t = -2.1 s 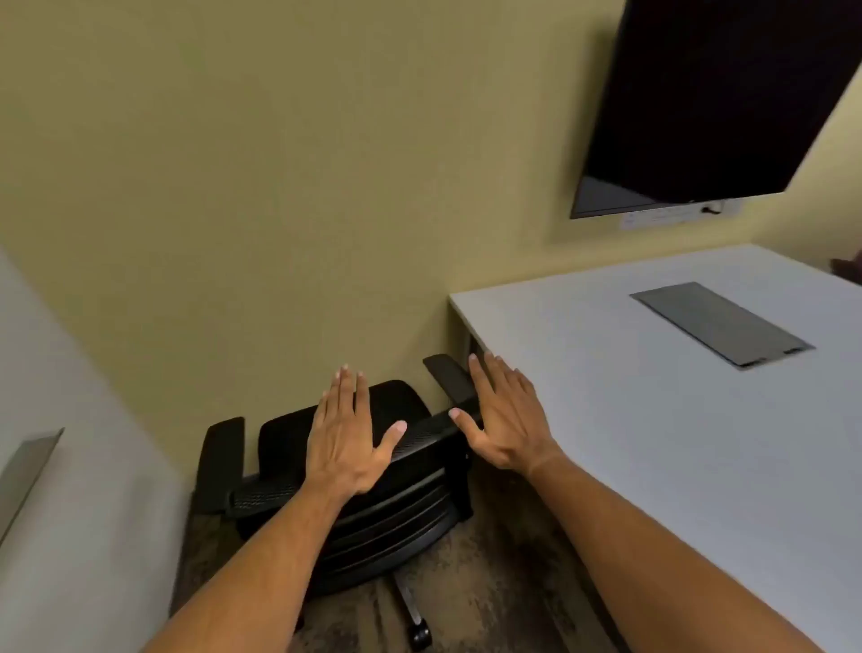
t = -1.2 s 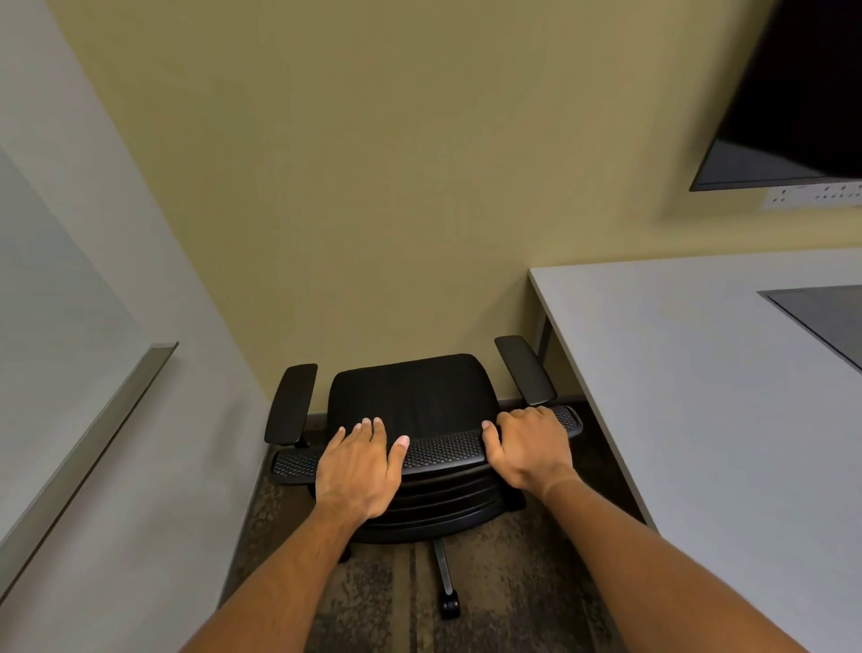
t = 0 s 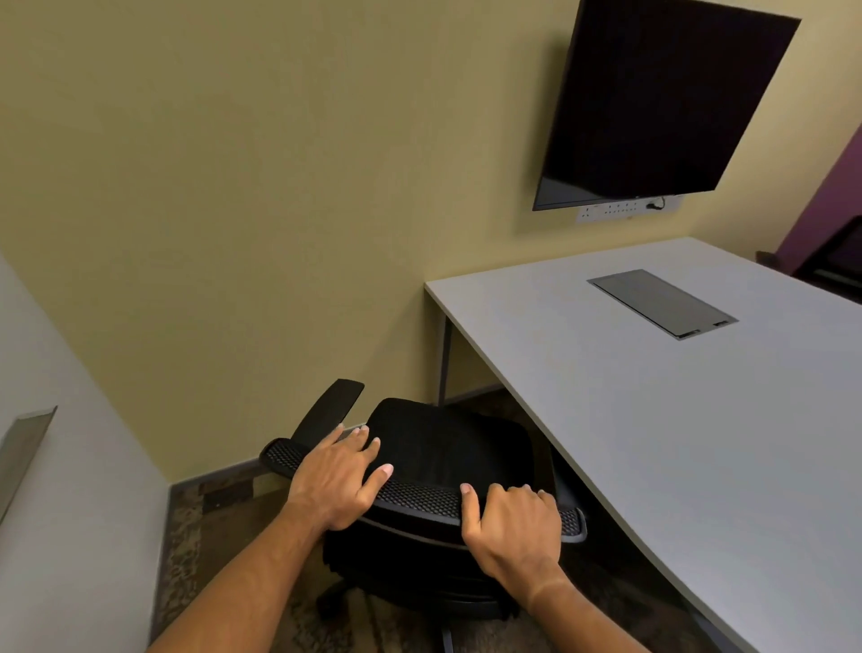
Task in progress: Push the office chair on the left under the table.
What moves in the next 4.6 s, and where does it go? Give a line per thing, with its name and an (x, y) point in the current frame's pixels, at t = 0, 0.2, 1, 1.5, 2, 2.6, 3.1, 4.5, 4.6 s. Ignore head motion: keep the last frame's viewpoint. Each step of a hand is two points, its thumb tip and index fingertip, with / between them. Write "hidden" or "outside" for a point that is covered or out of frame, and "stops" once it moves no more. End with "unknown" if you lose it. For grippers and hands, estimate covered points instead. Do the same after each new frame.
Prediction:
black mesh-back office chair: (424, 501) (430, 480) (456, 377) (452, 331) (438, 295) (433, 280) (431, 275) (471, 295) (471, 295)
left hand: (388, 463)/(378, 431) (394, 435)/(389, 409) (433, 357)/(433, 335) (451, 323)/(448, 301) (456, 303)/(464, 283) (450, 291)/(459, 277) (446, 287)/(456, 275) (695, 422)/(730, 384) (761, 476)/(808, 435)
right hand: (467, 487)/(490, 530) (475, 471)/(494, 476) (480, 382)/(501, 379) (477, 340)/(513, 332) (470, 316)/(514, 309) (460, 303)/(498, 296) (455, 299)/(490, 291) (724, 462)/(850, 487) (803, 534)/outside

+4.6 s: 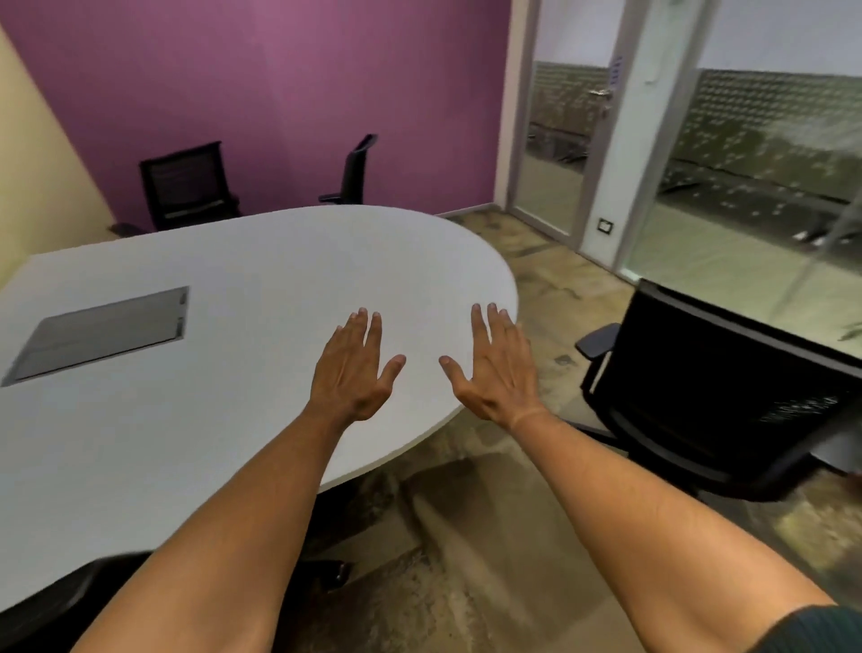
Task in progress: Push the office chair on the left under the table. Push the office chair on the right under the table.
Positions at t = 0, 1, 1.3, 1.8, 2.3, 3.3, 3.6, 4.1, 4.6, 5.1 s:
black office chair with grey trim: (721, 397) (721, 397) (702, 389) (708, 400) (688, 431) (578, 481) (550, 486) (507, 494) (472, 495) (466, 485)
left hand: (401, 353)/(375, 309) (704, 292)/(692, 271) (694, 299)/(683, 284) (701, 318)/(681, 307) (682, 352)/(656, 342) (553, 435)/(527, 434) (528, 457)/(505, 458) (487, 480)/(445, 460) (461, 466)/(409, 444) (466, 453)/(417, 424)
right hand: (444, 353)/(480, 301) (779, 322)/(828, 319) (778, 332)/(820, 334) (802, 351)/(832, 347) (789, 388)/(810, 374) (664, 452)/(670, 420) (639, 452)/(631, 413) (586, 441)/(567, 397) (533, 434)/(514, 390) (523, 415)/(501, 381)

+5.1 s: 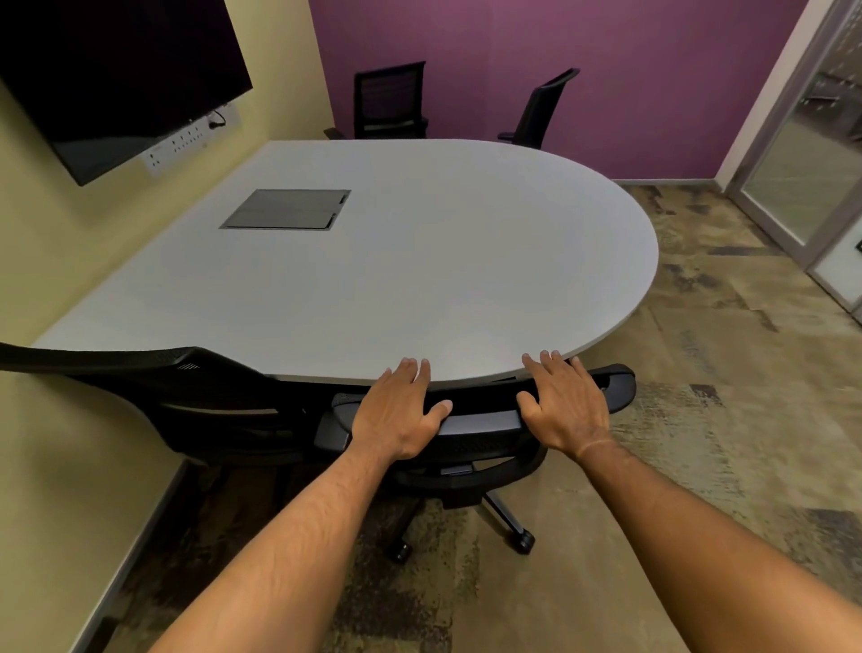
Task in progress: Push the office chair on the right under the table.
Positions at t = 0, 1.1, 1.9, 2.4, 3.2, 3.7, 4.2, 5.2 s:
black office chair with grey trim: (474, 439) (495, 447) (494, 468) (487, 470) (492, 441) (496, 472) (461, 495) (449, 491)
left hand: (447, 396)/(423, 354) (454, 402)/(437, 357) (447, 423)/(439, 376) (440, 425)/(432, 373) (448, 396)/(439, 355) (447, 426)/(437, 383) (420, 440)/(416, 391) (401, 436)/(409, 389)
right hand: (524, 391)/(530, 352) (545, 404)/(550, 363) (549, 424)/(555, 386) (542, 433)/(551, 390) (545, 404)/(551, 367) (554, 436)/(560, 394) (520, 463)/(539, 418) (509, 463)/(529, 416)

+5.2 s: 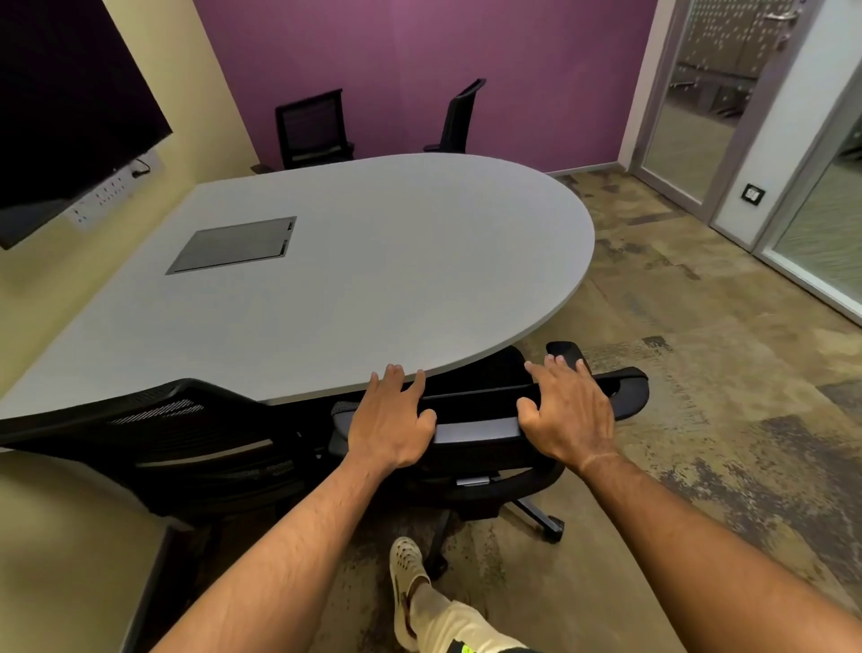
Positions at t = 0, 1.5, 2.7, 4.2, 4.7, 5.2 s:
black office chair with grey trim: (478, 444) (476, 428) (522, 367) (546, 366) (582, 351) (610, 370)
left hand: (422, 405)/(418, 364) (423, 386)/(426, 354) (471, 342)/(446, 307) (514, 338)/(481, 304) (552, 331)/(514, 307) (580, 349)/(534, 321)
right hand: (528, 401)/(531, 362) (526, 381)/(528, 347) (552, 321)/(542, 295) (550, 324)/(543, 290) (582, 315)/(561, 288) (617, 327)/(586, 301)

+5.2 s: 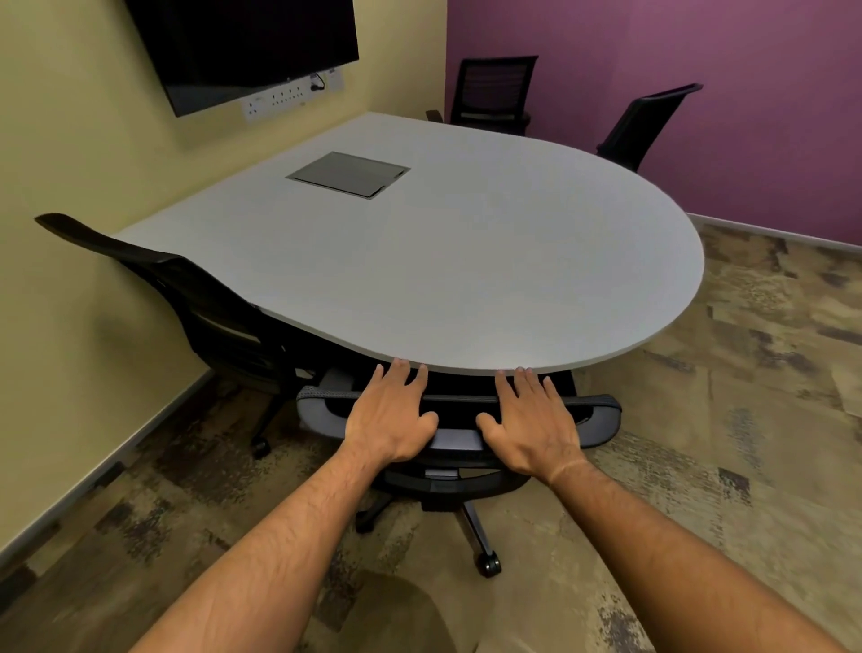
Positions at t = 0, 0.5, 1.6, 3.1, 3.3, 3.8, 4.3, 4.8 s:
black office chair with grey trim: (455, 448) (448, 448) (448, 443) (451, 373) (452, 369) (453, 373) (464, 413) (464, 413)
left hand: (433, 408)/(422, 357) (423, 404)/(418, 359) (423, 401)/(426, 353) (434, 326)/(422, 274) (436, 319)/(423, 271) (445, 321)/(426, 269) (487, 284)/(466, 225) (650, 241)/(634, 179)
right hand: (482, 411)/(501, 368) (474, 409)/(496, 365) (480, 408)/(499, 364) (474, 331)/(495, 296) (474, 325)/(495, 292) (473, 327)/(502, 288) (521, 288)/(560, 238) (705, 244)/(761, 199)

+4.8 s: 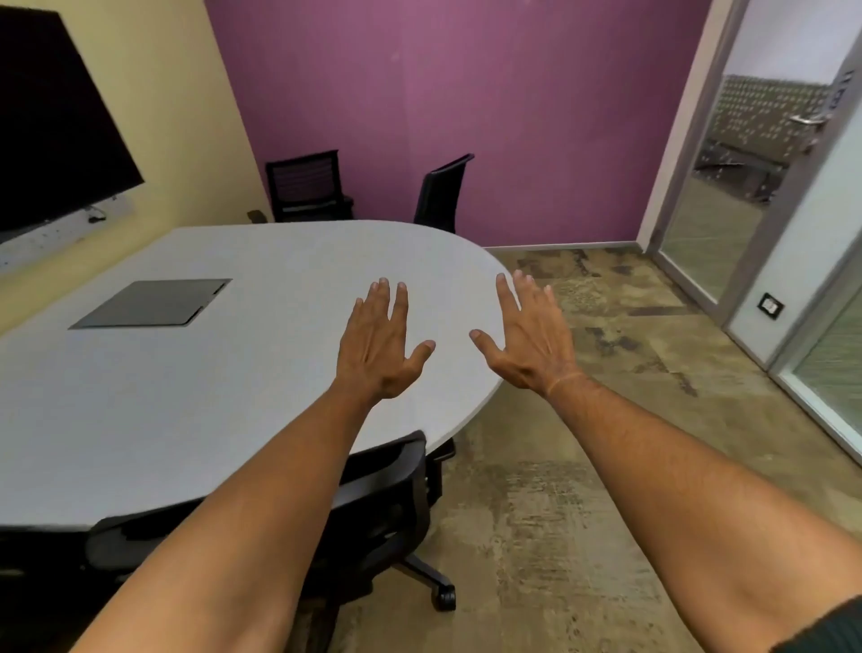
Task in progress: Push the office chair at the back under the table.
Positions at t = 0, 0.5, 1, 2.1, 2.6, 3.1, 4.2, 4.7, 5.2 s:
black office chair with grey trim: (440, 197) (440, 197) (440, 197) (440, 197) (440, 197) (448, 196) (469, 200) (463, 201) (443, 202)
left hand: (432, 333)/(399, 279) (575, 239)/(547, 198) (578, 195)/(556, 167) (517, 160)/(500, 145) (470, 156)/(453, 146) (443, 165)/(428, 161) (476, 165)/(463, 166) (474, 162)/(460, 162) (456, 163)/(446, 163)
right hand: (475, 326)/(506, 272) (604, 240)/(629, 200) (601, 197)/(621, 166) (539, 154)/(541, 140) (490, 148)/(489, 136) (461, 153)/(455, 147) (482, 157)/(468, 155) (472, 158)/(457, 156) (446, 157)/(430, 156)

